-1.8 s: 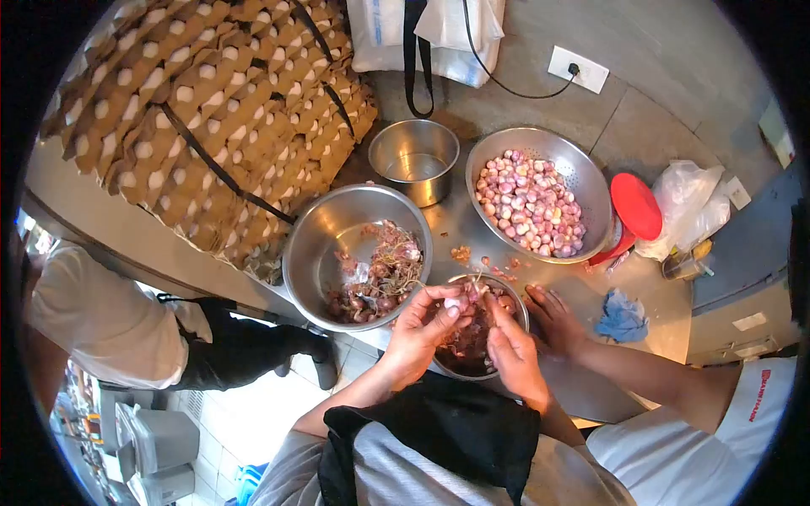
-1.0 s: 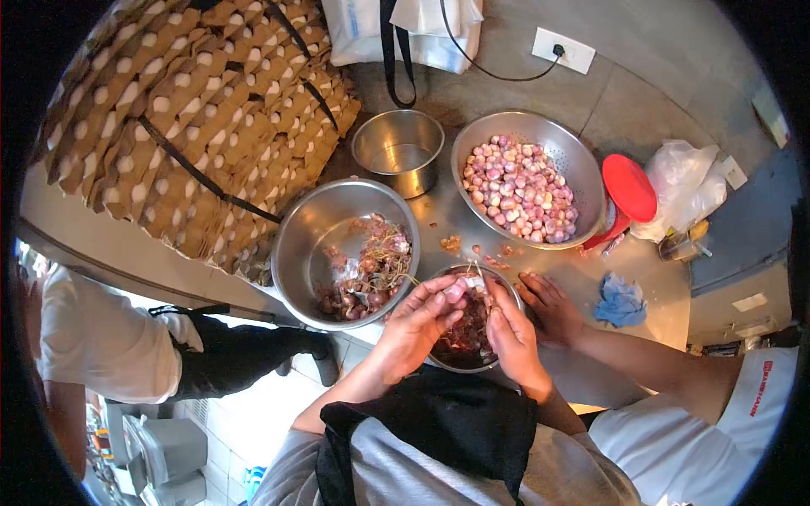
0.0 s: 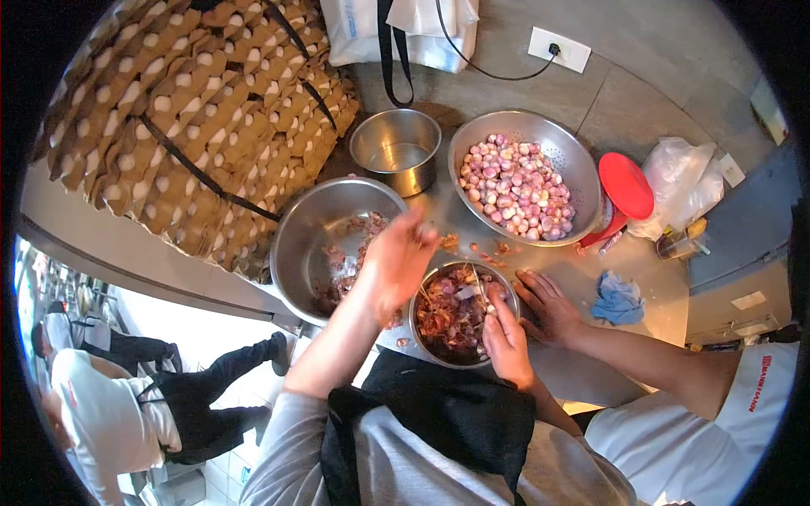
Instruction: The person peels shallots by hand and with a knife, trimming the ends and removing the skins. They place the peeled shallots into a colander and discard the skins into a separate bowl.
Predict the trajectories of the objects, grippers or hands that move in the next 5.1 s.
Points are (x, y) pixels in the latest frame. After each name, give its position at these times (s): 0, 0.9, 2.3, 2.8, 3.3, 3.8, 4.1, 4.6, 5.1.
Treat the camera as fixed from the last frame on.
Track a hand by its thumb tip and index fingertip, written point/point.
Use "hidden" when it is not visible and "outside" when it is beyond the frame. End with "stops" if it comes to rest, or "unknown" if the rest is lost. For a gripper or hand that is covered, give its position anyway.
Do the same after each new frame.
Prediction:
small kitchen knife: (481, 288) (478, 286) (475, 286) (448, 294) (443, 307) (456, 299) (468, 284) (471, 302) (507, 291)
small shallot: hidden hidden (359, 262) (422, 279) (429, 290) (444, 300) (444, 296) stops
left hand: (415, 212)/(428, 208) (379, 258)/(378, 249) (363, 262)/(370, 261) (406, 275)/(422, 263) (424, 292)/(429, 280) (446, 311)/(441, 297) (442, 310)/(437, 298) (453, 306)/(455, 289) (440, 302)/(446, 283)
right hand: (489, 317)/(491, 290) (484, 313)/(482, 289) (481, 314)/(480, 292) (458, 326)/(455, 294) (458, 335)/(457, 300) (461, 316)/(459, 296) (479, 311)/(473, 298) (476, 322)/(468, 305) (506, 304)/(509, 272)

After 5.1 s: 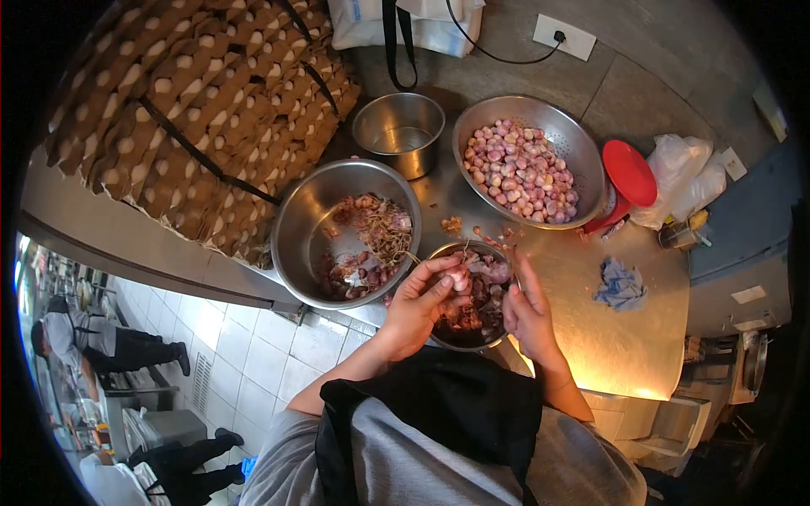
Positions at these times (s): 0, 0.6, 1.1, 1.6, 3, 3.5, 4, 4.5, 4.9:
small kitchen knife: (515, 272) (468, 283) (471, 277) (475, 285) (470, 289) (462, 281) (429, 280) (470, 288) (488, 273)
small shallot: (458, 278) (451, 279) (453, 283) (451, 283) (444, 282) (417, 277) (403, 279) (449, 283) (443, 275)
left hand: (448, 282)/(453, 262) (456, 289)/(445, 274) (450, 285)/(451, 265) (449, 287)/(444, 263) (450, 290)/(437, 274) (422, 284)/(418, 265) (408, 287)/(410, 267) (449, 287)/(450, 270) (441, 280)/(443, 263)
right hand: (514, 285)/(516, 253) (478, 310)/(472, 278) (492, 301)/(469, 282) (485, 317)/(478, 284) (479, 317)/(469, 289) (465, 300)/(458, 276) (438, 305)/(433, 276) (482, 319)/(476, 291) (494, 285)/(490, 259)

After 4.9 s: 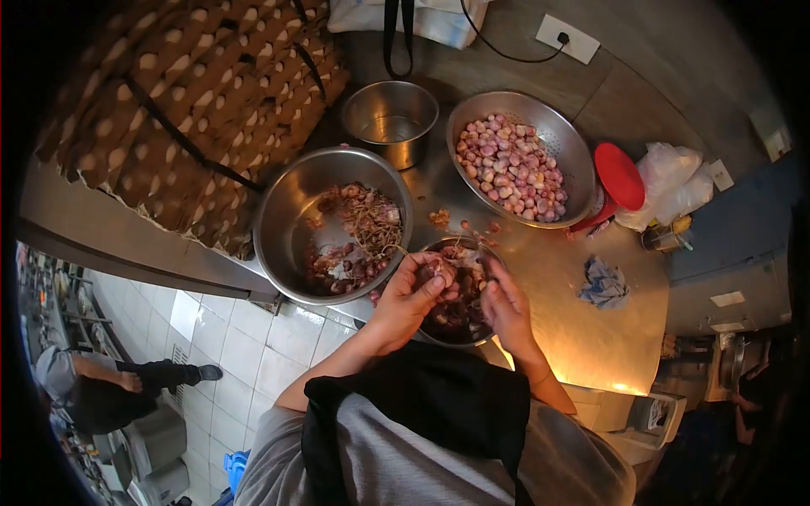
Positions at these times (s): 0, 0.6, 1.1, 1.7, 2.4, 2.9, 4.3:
small kitchen knife: (483, 271) (475, 278) (456, 295) (482, 267) (479, 274) (471, 278) (471, 285)
small shallot: (440, 273) (452, 281) (441, 284) (457, 290) stops
left hand: (440, 279)/(440, 261) (456, 291)/(453, 270) (443, 289)/(435, 276) (457, 303)/(454, 276) (460, 297)/(460, 273) (456, 299)/(459, 276) (451, 296)/(450, 277)
right hand: (490, 284)/(485, 257) (482, 298)/(477, 271) (475, 327)/(469, 297) (492, 298)/(489, 263) (492, 302)/(489, 270) (483, 317)/(476, 287) (481, 318)/(472, 288)

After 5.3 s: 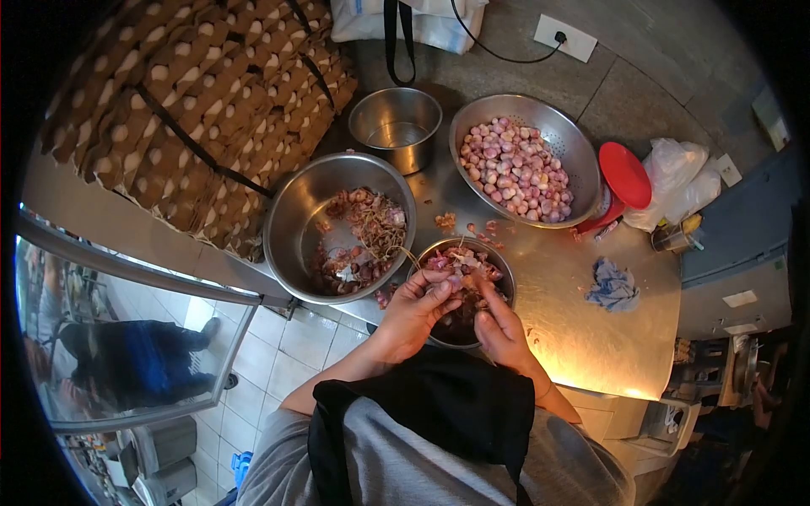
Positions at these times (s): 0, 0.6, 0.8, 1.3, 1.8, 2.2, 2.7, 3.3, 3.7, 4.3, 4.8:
small kitchen knife: (472, 285) (478, 284) (475, 281) (465, 285) (480, 287) (471, 285) (477, 281) (467, 277) (489, 263) (494, 257) (460, 273)
small shallot: (452, 285) (454, 286) (459, 288) (457, 293) (459, 289) (445, 293) (455, 289) (457, 283) (470, 279) hidden hidden
left hand: (444, 285)/(446, 277) (444, 284)/(452, 279) (444, 284)/(453, 278) (454, 295)/(454, 269) (454, 291)/(453, 275) (452, 295)/(445, 271) (456, 299)/(444, 273) (463, 291)/(446, 262) (465, 280)/(456, 261) (511, 101)/(513, 94) (360, 199)/(357, 185)
right hand: (478, 315)/(475, 283) (484, 309)/(478, 282) (482, 309)/(476, 282) (480, 315)/(479, 280) (485, 312)/(480, 283) (480, 313)/(473, 283) (483, 306)/(477, 279) (483, 309)/(481, 278) (500, 291)/(498, 264) (504, 298)/(507, 268) (475, 305)/(479, 270)

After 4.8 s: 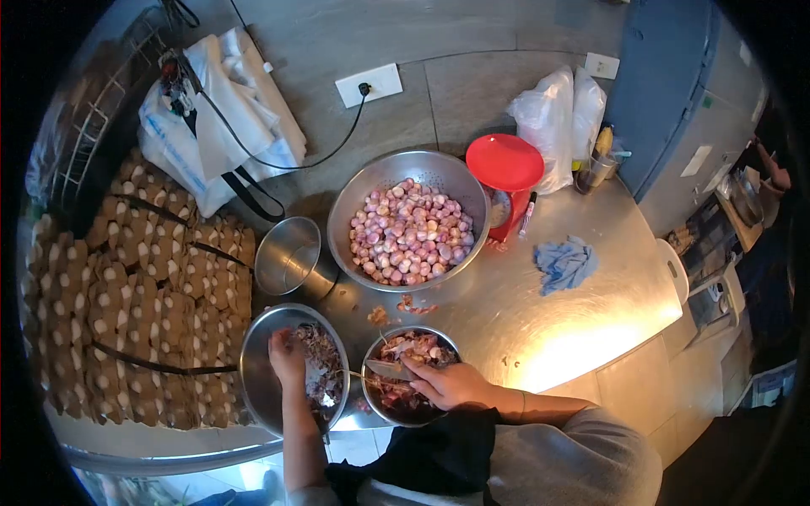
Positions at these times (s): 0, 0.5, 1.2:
small kitchen knife: (389, 369) (393, 363) (393, 386)
left hand: (297, 341)/(288, 331) (327, 350)/(304, 328) (315, 346)/(298, 329)

